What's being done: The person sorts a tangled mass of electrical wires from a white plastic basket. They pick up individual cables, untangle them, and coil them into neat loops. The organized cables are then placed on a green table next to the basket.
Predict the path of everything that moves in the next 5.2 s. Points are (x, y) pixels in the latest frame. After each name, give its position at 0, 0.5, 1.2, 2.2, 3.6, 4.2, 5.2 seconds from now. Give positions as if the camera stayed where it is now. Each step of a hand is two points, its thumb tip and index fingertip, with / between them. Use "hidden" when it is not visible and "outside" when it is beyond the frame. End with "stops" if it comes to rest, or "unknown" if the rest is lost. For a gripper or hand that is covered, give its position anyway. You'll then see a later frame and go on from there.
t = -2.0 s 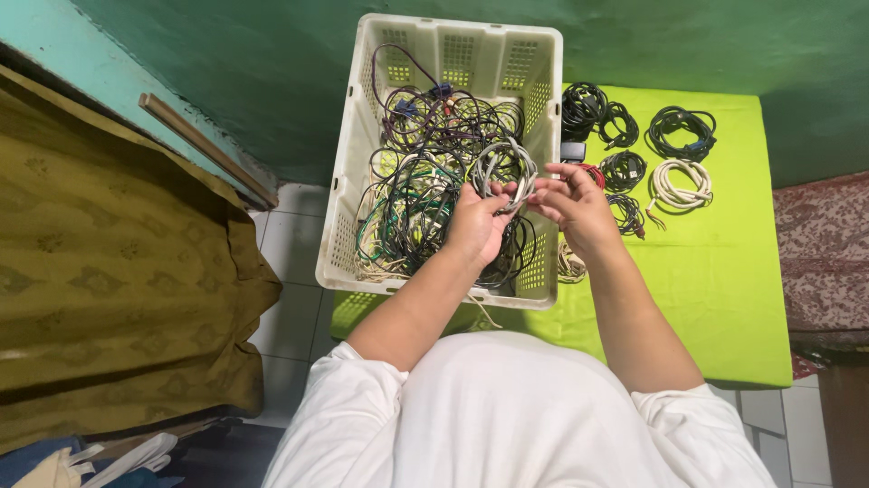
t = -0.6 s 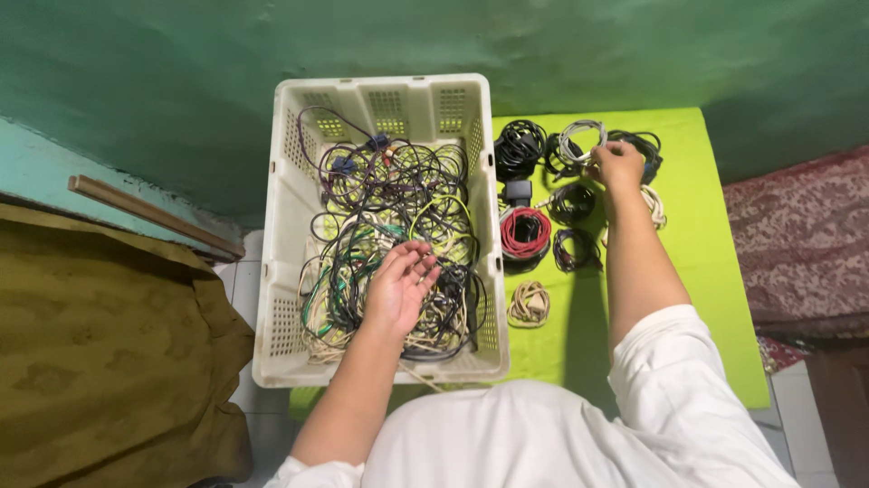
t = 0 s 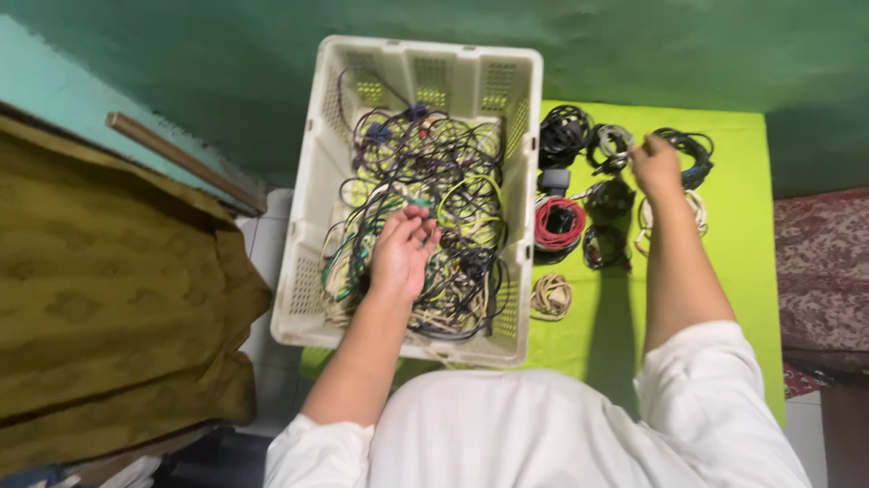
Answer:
black RCA cable with colored plugs: hidden (475, 233) (460, 192) (369, 260) (363, 262) (481, 280) (438, 305)
left hand: (415, 221)/(413, 213) (411, 218)/(405, 208) (442, 291)/(438, 278) (319, 226)/(390, 237) (326, 219)/(341, 226) (397, 246)/(428, 243) (429, 277)/(453, 262)
right hand: (628, 144)/(645, 131) (466, 231)/(478, 229) (483, 158)/(476, 152) (438, 322)/(424, 315) (439, 299)/(404, 275) (472, 287)/(468, 284) (450, 329)/(454, 314)

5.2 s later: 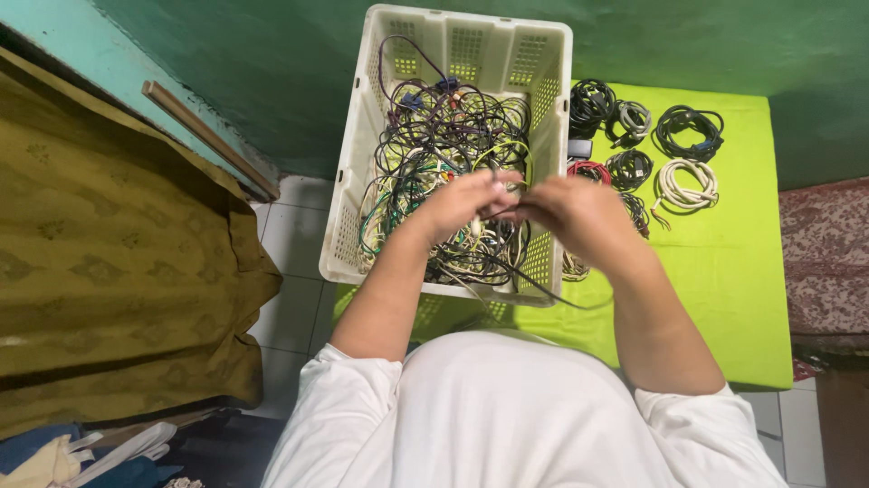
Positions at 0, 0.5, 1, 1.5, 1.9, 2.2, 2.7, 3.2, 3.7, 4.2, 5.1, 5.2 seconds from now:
black RCA cable with colored plugs: (509, 206) (497, 203) (513, 196) (519, 190) (523, 200) (522, 220) (514, 219) (511, 214) (511, 214) (524, 213) stops
left hand: (499, 184)/(518, 176) (491, 158)/(512, 175) (498, 166)/(525, 166) (510, 169)/(531, 168) (520, 194)/(525, 173) (516, 203)/(518, 204) (508, 197)/(510, 217) (505, 188)/(516, 201) (500, 183)/(507, 196) (512, 204)/(517, 214) (520, 208)/(529, 213) (517, 201)/(524, 208)
right hand: (527, 216)/(530, 204) (547, 193)/(529, 166) (537, 190)/(535, 176) (517, 191)/(521, 180) (537, 201)/(537, 193) (540, 226)/(531, 218) (532, 211)/(528, 194) (516, 217)/(513, 187) (516, 227)/(512, 189) (539, 198)/(533, 180) (544, 209)/(536, 194) (544, 207)/(535, 191)

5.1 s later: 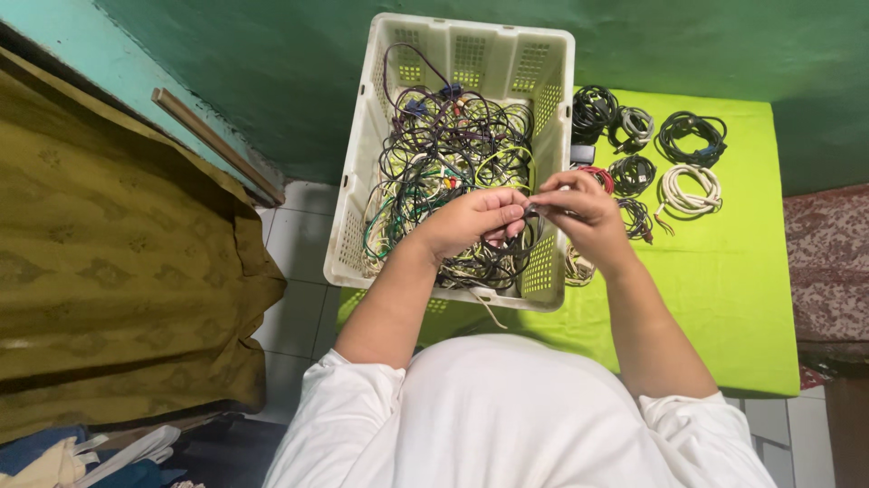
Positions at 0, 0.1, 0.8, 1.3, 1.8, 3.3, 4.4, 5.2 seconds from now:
black RCA cable with colored plugs: (523, 224) (522, 221) (518, 205) (523, 215) (516, 227) (511, 231) (498, 178) (519, 181)
left hand: (519, 212)/(528, 217) (515, 206)/(523, 212) (506, 189)/(509, 188) (509, 203)/(522, 186) (510, 210)/(512, 208) (516, 204)/(519, 222) (463, 153)/(477, 172) (486, 165)/(496, 184)
right hand: (542, 213)/(535, 198) (542, 211)/(533, 195) (522, 213)/(529, 192) (541, 200)/(541, 188) (534, 215)/(524, 203) (554, 210)/(533, 191) (518, 197)/(515, 171) (538, 188)/(530, 186)

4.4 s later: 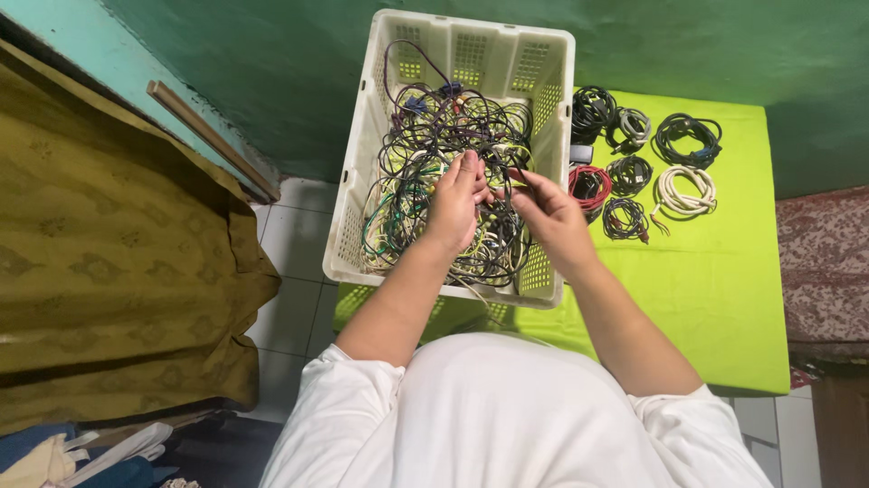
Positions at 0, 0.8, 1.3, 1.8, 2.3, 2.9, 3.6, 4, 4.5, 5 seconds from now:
black RCA cable with colored plugs: (498, 180) (519, 183) (515, 206) (501, 165) (511, 205) (496, 188) (494, 194) (502, 226) (510, 221) (510, 222)
left hand: (464, 154)/(478, 174) (487, 167)/(497, 186) (510, 179)/(510, 199) (451, 139)/(467, 160) (502, 175)/(503, 176) (461, 172)/(472, 175) (469, 177)/(481, 188) (498, 206)/(495, 214) (500, 185)/(501, 200) (507, 192)/(495, 197)
right hand: (518, 199)/(515, 173) (539, 190)/(531, 188) (525, 190)/(519, 196) (545, 186)/(520, 174) (520, 206)/(506, 196) (516, 191)/(512, 174) (507, 205)/(505, 189) (505, 221)/(504, 200) (519, 219)/(512, 210) (522, 215)/(513, 215)

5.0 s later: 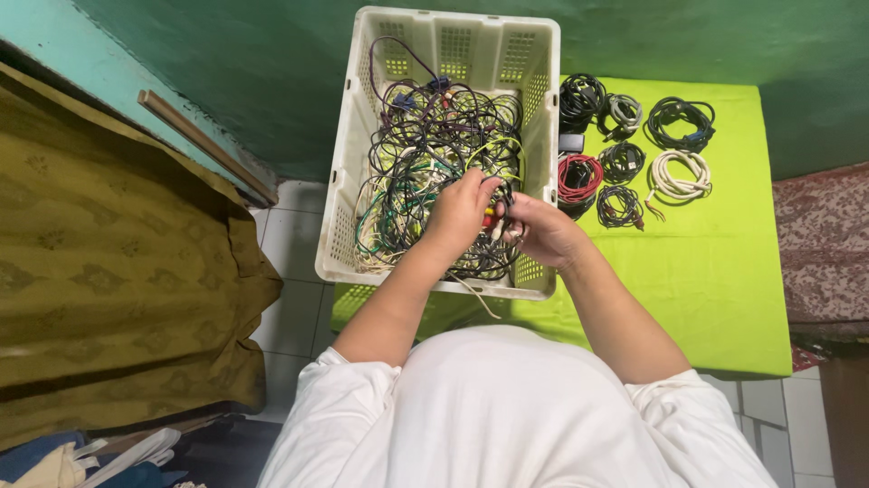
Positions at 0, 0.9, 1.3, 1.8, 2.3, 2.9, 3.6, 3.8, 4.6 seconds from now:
black RCA cable with colored plugs: (500, 214) (502, 217) (494, 211) (498, 204) (507, 213) (501, 206) (494, 195) (497, 196) (501, 210)
left hand: (495, 183)/(483, 189) (490, 175)/(493, 193) (485, 179)/(489, 188) (485, 162)/(492, 168) (496, 182)/(501, 192) (475, 166)/(487, 174) (462, 155)/(469, 162) (470, 158)/(479, 167) (497, 172)/(500, 173)
right hand: (511, 206)/(502, 207) (520, 217)/(508, 202) (558, 194)/(557, 185) (524, 232)/(498, 200) (518, 219)/(516, 185) (545, 195)/(550, 187) (522, 223)/(515, 184) (544, 215)/(537, 191) (540, 212)/(521, 203)

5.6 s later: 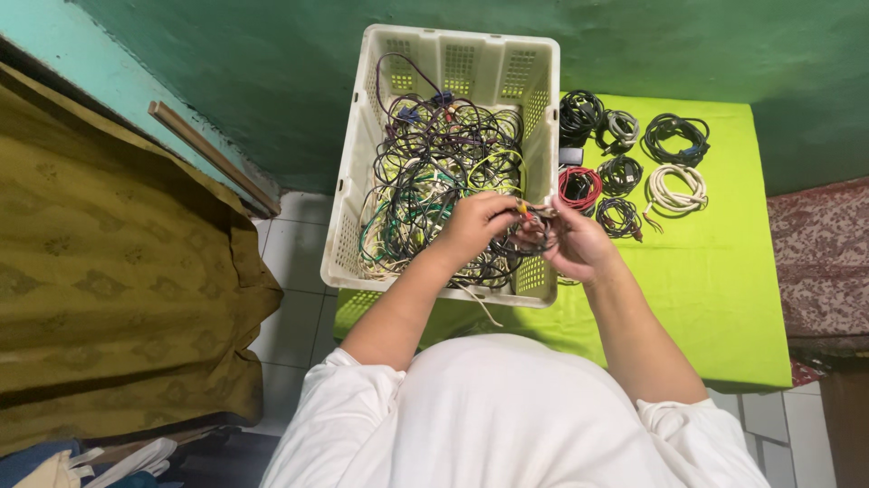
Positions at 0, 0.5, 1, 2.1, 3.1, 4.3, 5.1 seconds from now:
black RCA cable with colored plugs: (528, 229) (529, 216) (520, 222) (519, 230) (515, 215) (525, 237) (524, 238)
left hand: (516, 216)/(521, 202) (514, 205)/(511, 204) (508, 206)/(516, 202) (513, 210)/(514, 217) (484, 188)/(491, 196) (524, 227)/(522, 218) (519, 209)/(524, 228)
right hand: (557, 198)/(535, 210) (532, 222)/(527, 210) (535, 217)/(533, 203) (539, 220)/(539, 210) (538, 218)/(537, 200) (533, 204)/(539, 166) (576, 196)/(576, 171)

